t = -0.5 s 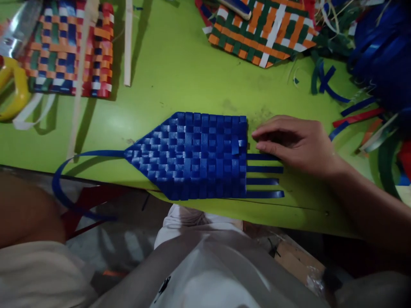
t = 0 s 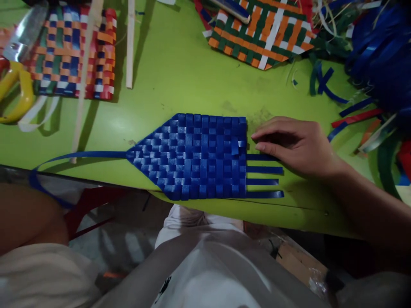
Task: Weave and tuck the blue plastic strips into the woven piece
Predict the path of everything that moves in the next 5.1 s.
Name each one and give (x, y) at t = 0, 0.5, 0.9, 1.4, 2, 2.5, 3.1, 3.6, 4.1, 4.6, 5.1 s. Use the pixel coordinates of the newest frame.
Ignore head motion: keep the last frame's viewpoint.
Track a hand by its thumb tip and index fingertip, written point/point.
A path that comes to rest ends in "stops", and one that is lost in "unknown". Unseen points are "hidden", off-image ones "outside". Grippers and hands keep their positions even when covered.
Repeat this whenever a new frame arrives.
right hand: (254, 145)/(249, 142) (247, 151)/(243, 142) (245, 150)/(238, 146) (241, 148)/(237, 147) (243, 147)/(241, 146) (242, 146)/(240, 146) (238, 146)/(235, 146) (236, 147)/(236, 147) (238, 157)/(231, 147) (227, 158)/(219, 150) (229, 156)/(218, 148)

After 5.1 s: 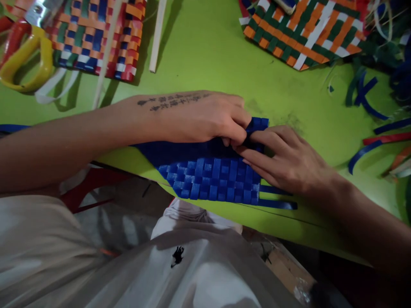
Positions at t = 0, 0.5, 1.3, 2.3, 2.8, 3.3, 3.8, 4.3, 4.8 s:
blue woven plastic piece: (209, 157) (209, 156) (211, 155) (211, 156) (212, 156) (211, 155) (209, 162) (237, 171) (237, 174)
left hand: (238, 126)/(230, 148) (236, 127)/(228, 144) (236, 124)/(227, 145) (236, 127)/(228, 145) (236, 129)/(228, 144) (237, 133)/(242, 140) (230, 143)/(233, 116) (270, 165)/(279, 144) (268, 160)/(281, 142)
right hand: (246, 159)/(237, 149) (248, 155)/(237, 149) (266, 150)/(256, 146) (263, 148)/(253, 150) (264, 147)/(253, 152) (261, 148)/(252, 150) (260, 145)/(261, 147) (303, 153)/(288, 152) (292, 156)/(279, 156)

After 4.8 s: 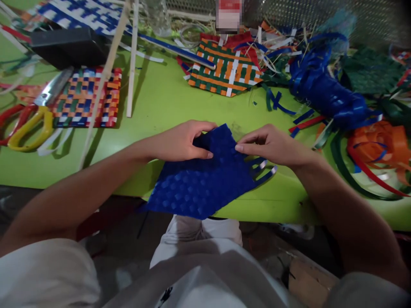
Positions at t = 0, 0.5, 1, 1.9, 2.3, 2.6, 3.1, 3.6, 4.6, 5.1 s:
blue woven plastic piece: (202, 174) (201, 172) (196, 182) (209, 163) (224, 155) (226, 160) (223, 165) (224, 165) (222, 164) (225, 166)
left hand: (218, 157)/(227, 144) (217, 155)/(224, 142) (223, 161)/(207, 161) (224, 131)/(212, 130) (215, 119)/(203, 118) (216, 135)/(212, 114) (216, 137)/(214, 139) (215, 139)/(215, 139) (213, 137)/(213, 130) (223, 127)/(219, 124)
right hand: (231, 150)/(232, 154) (226, 144)/(232, 151) (222, 152)/(222, 159) (243, 132)/(247, 110) (241, 123)/(233, 121) (232, 135)/(233, 133) (228, 139)/(228, 135) (230, 138)/(229, 134) stops

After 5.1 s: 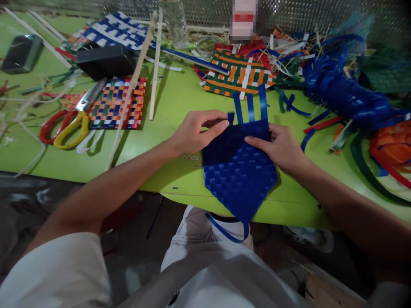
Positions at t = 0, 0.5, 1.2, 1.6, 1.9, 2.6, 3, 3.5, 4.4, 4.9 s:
blue woven plastic piece: (240, 165) (241, 163) (241, 166) (239, 167) (239, 167) (238, 163) (240, 171) (240, 175) (240, 174) (242, 168)
left hand: (239, 127)/(234, 125) (232, 104)/(228, 125) (241, 132)/(235, 129) (236, 133)/(231, 134) (236, 134)/(230, 135) (232, 113)/(229, 119) (233, 115)/(223, 131) (229, 106)/(225, 121) (235, 136)/(231, 130) (235, 137)/(232, 125)
right hand: (241, 138)/(245, 134) (245, 135)/(249, 128) (245, 136)/(249, 129) (243, 140)/(246, 132) (242, 139)/(245, 132) (244, 134)/(247, 131) (239, 145)/(246, 134) (241, 147)/(254, 126) (242, 146)/(254, 125) (244, 136)/(252, 132)

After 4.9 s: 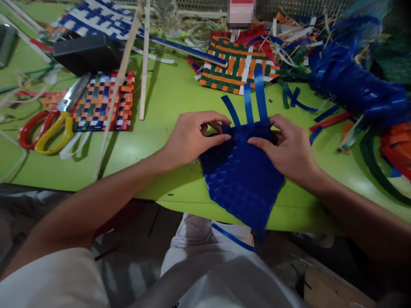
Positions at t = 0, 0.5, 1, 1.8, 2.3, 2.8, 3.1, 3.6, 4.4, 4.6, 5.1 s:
blue woven plastic piece: (243, 171) (249, 168) (251, 168) (252, 168) (253, 175) (245, 60) (258, 67) (252, 61) (253, 55) (229, 58) (223, 57)
left hand: (234, 138)/(232, 124) (237, 141)/(227, 135) (238, 140)/(228, 136) (236, 139)/(232, 129) (237, 151)/(225, 149) (201, 77)/(193, 94) (222, 92)/(209, 100) (231, 106)/(220, 112) (246, 101)/(235, 89) (239, 93)/(221, 90) (230, 100)/(218, 86)
right hand: (244, 137)/(254, 131) (246, 132)/(258, 127) (251, 136)/(256, 127) (253, 132)/(258, 124) (243, 134)/(245, 126) (212, 161)/(229, 151) (230, 97)/(240, 80) (234, 104)/(247, 78) (265, 97)/(281, 56) (294, 79)/(317, 48) (285, 87)/(272, 93)

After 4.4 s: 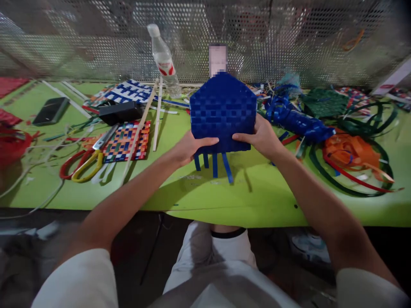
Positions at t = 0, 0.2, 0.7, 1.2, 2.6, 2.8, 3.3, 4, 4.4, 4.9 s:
blue woven plastic piece: (223, 114) (211, 114) (207, 114) (210, 114) (210, 118) (209, 115) (202, 113) (204, 113) (203, 115) (208, 116)
left hand: (221, 136)/(217, 128) (218, 131)/(209, 129) (214, 135)/(207, 126) (218, 140)/(210, 127) (219, 140)/(212, 129) (218, 139)/(210, 127) (211, 133)/(206, 127) (214, 138)/(208, 128) unknown
right hand: (232, 133)/(239, 111) (246, 123)/(255, 108) (242, 127)/(239, 129) (229, 139)/(232, 146) (236, 132)/(239, 145) (236, 132)/(237, 144) (226, 148)/(226, 146) (224, 144)/(225, 152) (232, 137)/(230, 149) (224, 143)/(228, 158)

